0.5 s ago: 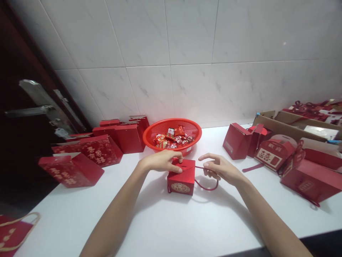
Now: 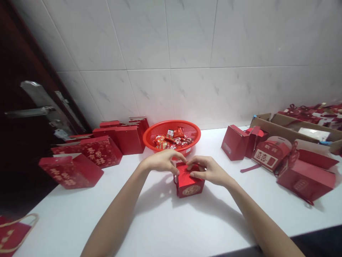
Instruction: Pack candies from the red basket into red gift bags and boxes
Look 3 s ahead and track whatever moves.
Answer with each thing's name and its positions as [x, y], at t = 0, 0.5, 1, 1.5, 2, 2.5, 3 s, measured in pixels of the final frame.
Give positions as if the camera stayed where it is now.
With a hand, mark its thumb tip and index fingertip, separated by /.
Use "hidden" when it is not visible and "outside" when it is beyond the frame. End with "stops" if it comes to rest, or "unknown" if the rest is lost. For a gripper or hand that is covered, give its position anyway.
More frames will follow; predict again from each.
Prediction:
red gift box with red cord handles: [190, 181] [187, 182] [187, 170] [190, 169] [194, 161] [191, 167] [210, 165]
left hand: [179, 174]/[186, 166] [167, 159]/[171, 150] [179, 141]/[181, 134] [185, 144]/[183, 130] [195, 158]/[190, 149] [192, 166]/[193, 156] [190, 157]/[190, 145]
right hand: [191, 174]/[187, 168] [189, 175]/[186, 171] [183, 145]/[183, 141] [181, 139]/[184, 132] [187, 142]/[183, 132] [189, 142]/[185, 137] [212, 140]/[207, 137]

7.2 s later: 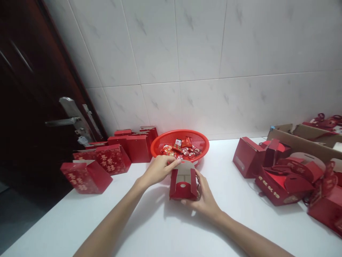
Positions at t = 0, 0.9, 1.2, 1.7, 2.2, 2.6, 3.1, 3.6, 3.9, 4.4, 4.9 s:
red gift box with tan rope handles: [184, 183] [185, 190] [189, 191] [190, 192] [189, 194] [191, 197] [192, 194] [189, 193] [188, 190] stops
left hand: [181, 160]/[173, 170] [172, 173]/[183, 171] [173, 176]/[181, 174] [179, 175]/[182, 173] [184, 187]/[181, 182] [188, 198]/[181, 186] [185, 197]/[181, 178] [183, 189]/[187, 173] [166, 151]/[169, 147] [177, 156]/[174, 149] [181, 137]/[181, 137]
right hand: [181, 201]/[191, 168] [187, 192]/[186, 177] [202, 183]/[193, 178] [192, 197]/[189, 177] [199, 199]/[191, 207] [188, 201]/[192, 201] [185, 203]/[188, 184] [193, 179]/[189, 181] [189, 143]/[189, 147] [184, 148]/[186, 148] [184, 147]/[185, 144]

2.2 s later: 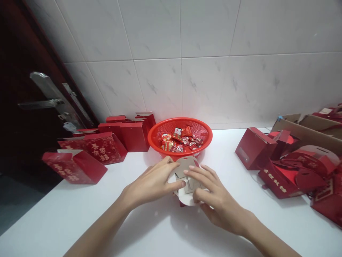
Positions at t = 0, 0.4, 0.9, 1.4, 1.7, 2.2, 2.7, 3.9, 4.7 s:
left hand: [185, 182]/[182, 175] [191, 194]/[182, 180] [187, 193]/[182, 171] [185, 186]/[189, 167] [165, 141]/[168, 137] [177, 145]/[173, 138] [181, 125]/[181, 126] [172, 148]/[170, 144] [182, 131]/[177, 129]
right hand: [202, 195]/[194, 204] [191, 197]/[195, 198] [187, 199]/[190, 178] [198, 175]/[193, 177] [191, 132]/[191, 138] [185, 137]/[186, 138] [185, 137]/[186, 133] [184, 141]/[183, 137] [184, 141]/[186, 136]

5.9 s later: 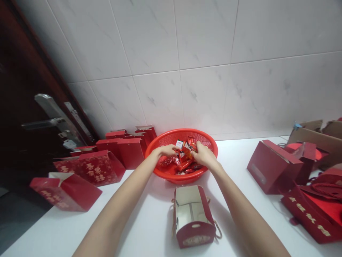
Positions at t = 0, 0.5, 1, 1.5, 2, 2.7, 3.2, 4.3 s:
left hand: [176, 158]/[182, 155] [181, 160]/[183, 154] [183, 160]/[183, 158] [178, 153]/[177, 154] [181, 149]/[180, 151] [184, 155]/[185, 152] [173, 144]/[176, 141] [182, 153]/[179, 148]
right hand: [193, 151]/[194, 148] [192, 151]/[194, 148] [191, 152]/[193, 149] [191, 152]/[193, 149] [187, 151]/[193, 140] [192, 151]/[197, 153] unknown

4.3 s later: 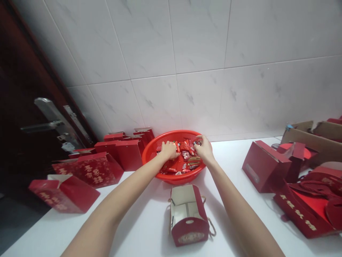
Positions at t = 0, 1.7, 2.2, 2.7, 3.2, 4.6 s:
pink-red candy packet with heart design: hidden [187, 142] [186, 138] [181, 140] [175, 125] [179, 128]
small dark red wrapped candy: [198, 141] [200, 140] [201, 138] [198, 135] [194, 127] [202, 130]
left hand: [179, 154]/[176, 150] [179, 148]/[184, 139] [188, 133]/[184, 136] [184, 128]/[180, 137] [170, 132]/[175, 136] [176, 139]/[181, 135]
right hand: [196, 146]/[195, 138] [194, 140]/[196, 138] [195, 138]/[198, 136] [185, 140]/[188, 138] [179, 134]/[186, 135] [183, 131]/[189, 127]

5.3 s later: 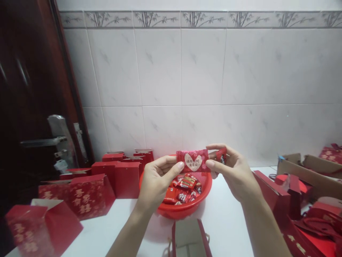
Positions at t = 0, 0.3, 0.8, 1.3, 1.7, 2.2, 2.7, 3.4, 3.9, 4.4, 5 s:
pink-red candy packet with heart design: [193, 161] [193, 161] [193, 161] [190, 167] [189, 169] [189, 161] [185, 155] [183, 155] [187, 158] [199, 156] [209, 152]
small dark red wrapped candy: [220, 156] [219, 156] [220, 157] [214, 160] [212, 162] [215, 156] [206, 160] [202, 160] [199, 163] [208, 159] [216, 154]
left hand: [187, 164]/[186, 159] [187, 165]/[186, 159] [189, 167]/[188, 158] [192, 169]/[192, 163] [193, 170]/[193, 166] [184, 160]/[186, 157] [181, 157]/[179, 154] [178, 156]/[177, 154] [185, 161]/[185, 158] [185, 160]/[185, 158] [185, 168]/[186, 169]
right hand: [206, 160]/[207, 150] [204, 159]/[206, 151] [204, 160]/[207, 151] [199, 166]/[201, 154] [196, 169]/[199, 156] [204, 156]/[206, 150] [204, 154]/[199, 153] [200, 154]/[195, 149] [198, 156]/[190, 150] [205, 151]/[201, 150] [215, 146]/[210, 146]

